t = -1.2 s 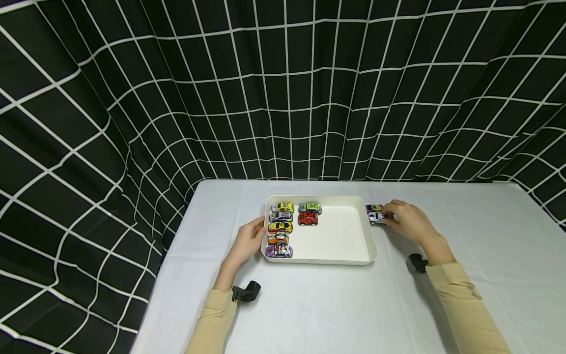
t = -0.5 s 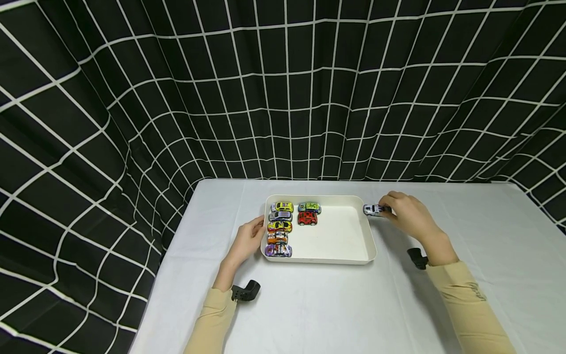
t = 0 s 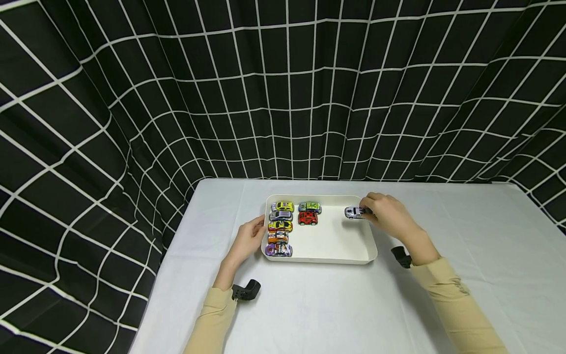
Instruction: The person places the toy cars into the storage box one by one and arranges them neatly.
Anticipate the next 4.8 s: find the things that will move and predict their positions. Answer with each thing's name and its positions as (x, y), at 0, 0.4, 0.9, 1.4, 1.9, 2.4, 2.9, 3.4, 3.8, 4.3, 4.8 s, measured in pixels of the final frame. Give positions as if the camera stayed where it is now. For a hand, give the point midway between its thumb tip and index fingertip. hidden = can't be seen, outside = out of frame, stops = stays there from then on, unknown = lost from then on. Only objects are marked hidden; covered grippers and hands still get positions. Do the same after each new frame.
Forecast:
silver-white toy car: (356, 212) (340, 218) (325, 225) (316, 227) (312, 228) stops
right hand: (368, 213) (352, 219) (335, 225) (327, 228) (323, 229) (320, 230) (320, 229) (341, 214) (363, 208) (380, 206) (381, 207)

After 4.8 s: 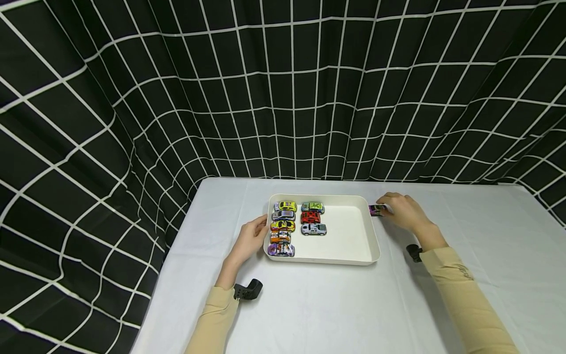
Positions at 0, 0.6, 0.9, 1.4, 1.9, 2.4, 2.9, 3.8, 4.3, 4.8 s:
purple and green toy car: (378, 209) (378, 210) (378, 210) (380, 208) (385, 202) (373, 204) (351, 219) (321, 238) (315, 240) (314, 241)
right hand: (385, 207) (384, 209) (384, 209) (390, 207) (395, 202) (384, 204) (363, 220) (333, 239) (327, 240) (325, 241)

